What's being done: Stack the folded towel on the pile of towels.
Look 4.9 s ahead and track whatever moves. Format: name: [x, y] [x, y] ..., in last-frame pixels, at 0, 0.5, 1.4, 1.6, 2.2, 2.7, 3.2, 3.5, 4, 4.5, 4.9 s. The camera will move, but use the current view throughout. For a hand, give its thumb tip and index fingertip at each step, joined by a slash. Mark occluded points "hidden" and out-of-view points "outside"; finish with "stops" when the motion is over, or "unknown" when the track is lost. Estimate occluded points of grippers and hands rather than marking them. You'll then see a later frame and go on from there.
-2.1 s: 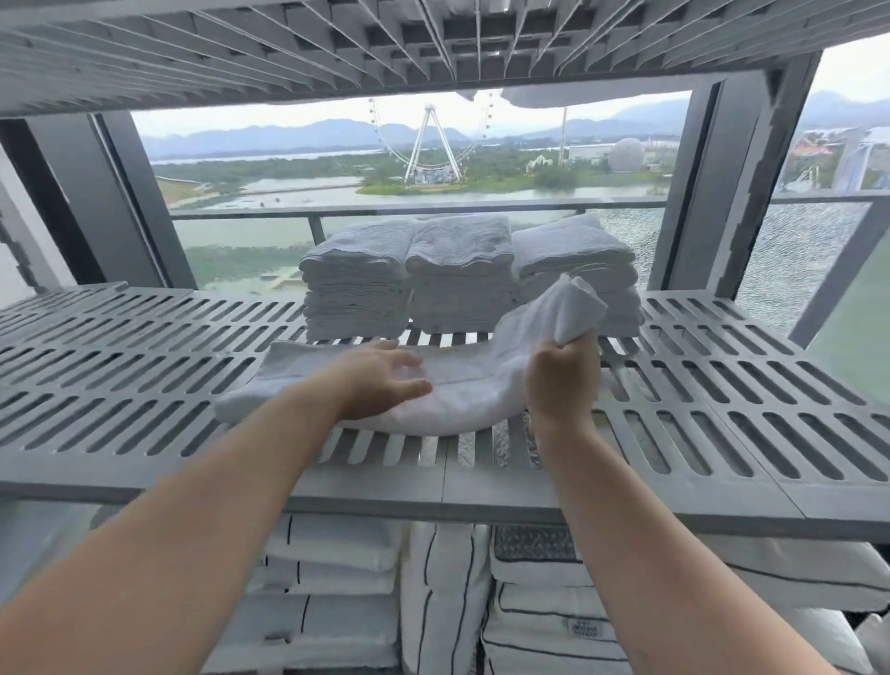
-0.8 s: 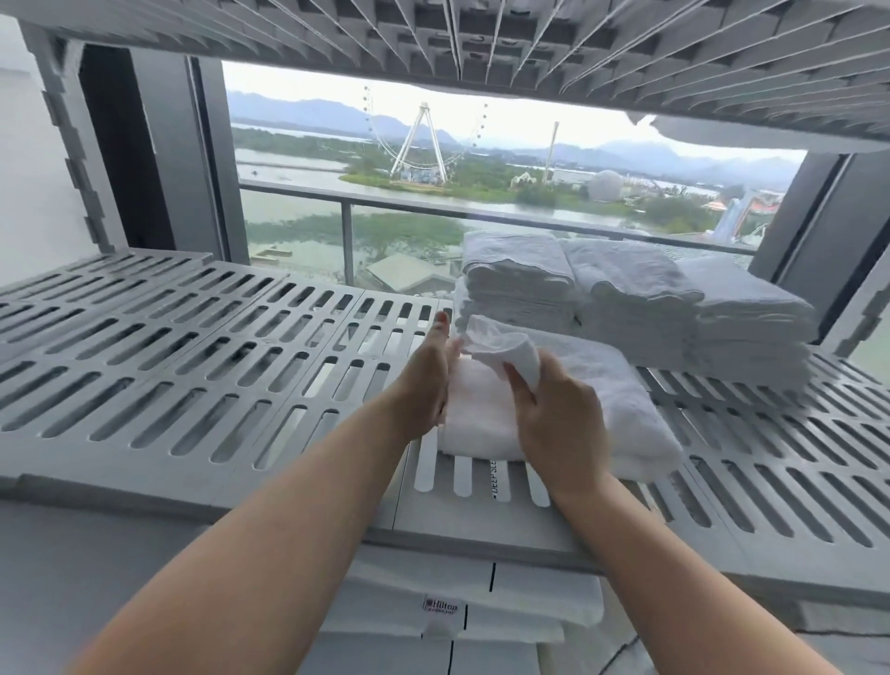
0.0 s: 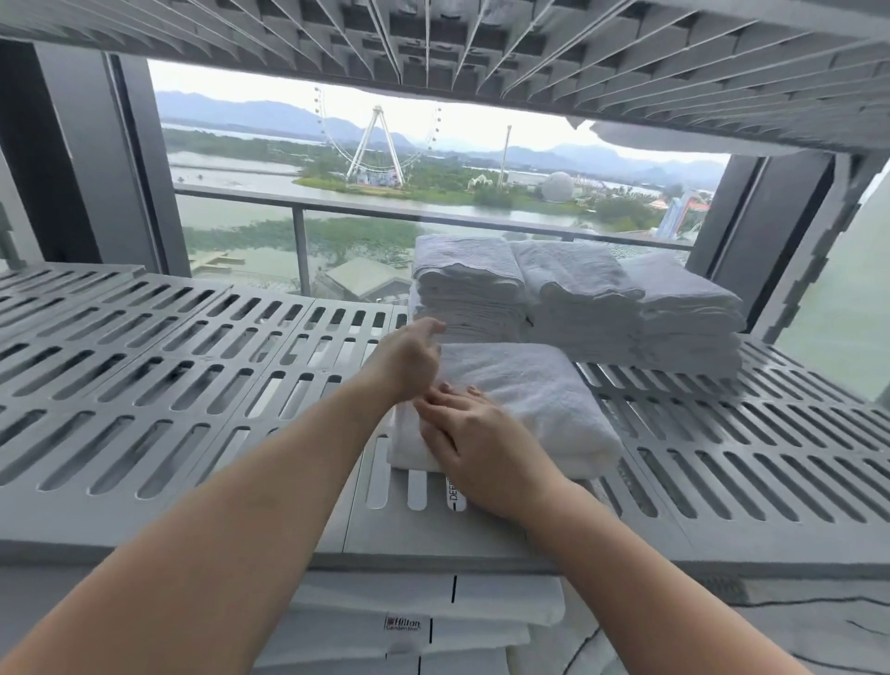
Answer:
white towel: [512, 404] [515, 405] [634, 475] [638, 480] [693, 460] [863, 420] [821, 289] [783, 257] [739, 227] [682, 252] [690, 253]
left hand: [434, 345]/[440, 329] [445, 359]/[434, 362] [566, 461]/[513, 448] [589, 477]/[554, 434] [635, 500]/[627, 421] [808, 469]/[803, 398] [776, 328]/[781, 282] [755, 282]/[755, 241] [717, 242]/[709, 211] [664, 266]/[647, 264] [668, 262]/[648, 258]
right hand: [431, 419]/[416, 397] [449, 440]/[431, 418] [720, 534]/[695, 472] [715, 522]/[699, 474] [742, 516]/[751, 452] outside [869, 351]/[889, 294] [833, 297]/[850, 245] [784, 246]/[791, 207] [719, 270]/[714, 247] [737, 265]/[733, 239]

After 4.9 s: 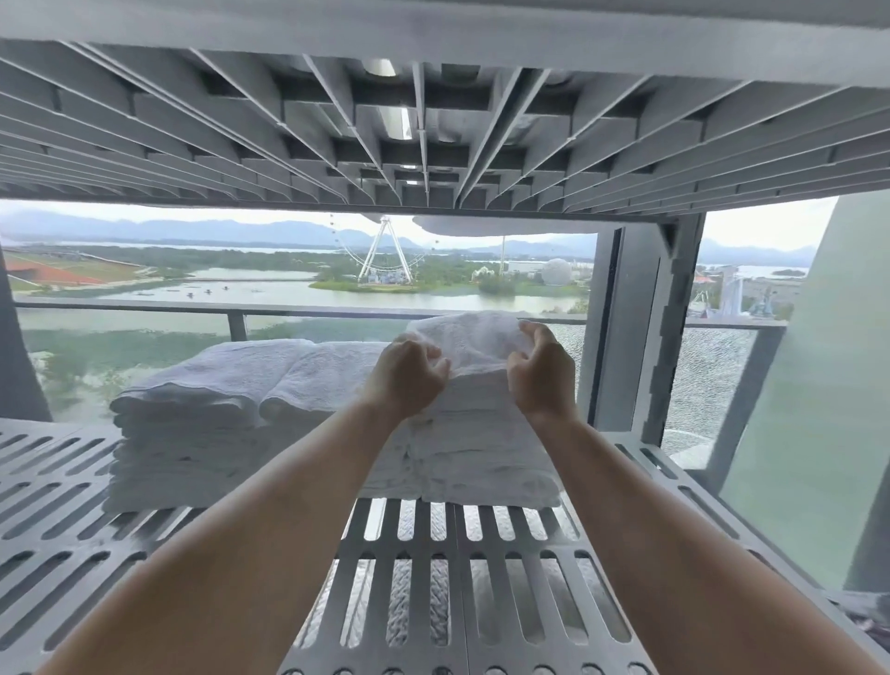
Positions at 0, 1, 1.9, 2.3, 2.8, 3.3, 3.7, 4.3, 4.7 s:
left hand: [443, 361]/[434, 356] [457, 354]/[451, 340] [423, 353]/[446, 348] [341, 354]/[337, 366] [396, 346]/[392, 361] [468, 362]/[463, 343] [474, 357]/[476, 343] [446, 332]/[458, 333] [340, 351]/[337, 359]
right hand: [524, 360]/[523, 328] [498, 357]/[496, 340] [455, 411]/[463, 374] [386, 419]/[399, 374] [444, 383]/[460, 350] [530, 369]/[502, 383] [515, 386]/[492, 394] [539, 379]/[519, 376] [444, 346]/[448, 336]

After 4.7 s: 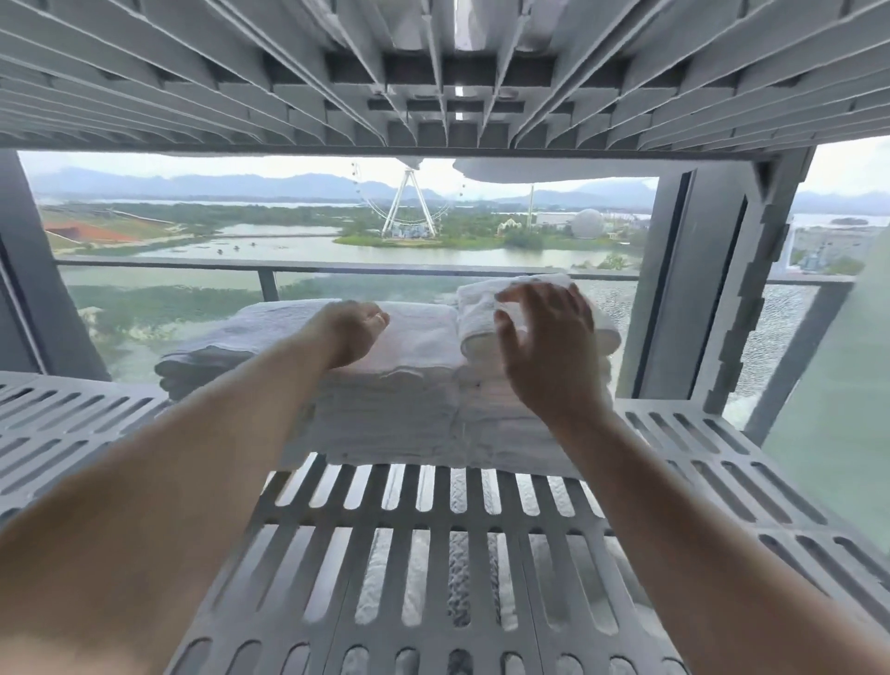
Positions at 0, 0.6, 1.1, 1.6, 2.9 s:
left hand: [382, 313]/[378, 321] [365, 345]/[371, 346] [309, 330]/[314, 337] [213, 342]/[226, 340] [208, 378]/[222, 345]
right hand: [502, 309]/[505, 297] [354, 444]/[378, 353] [342, 415]/[381, 365] [221, 460]/[238, 363] [229, 451]/[231, 414]

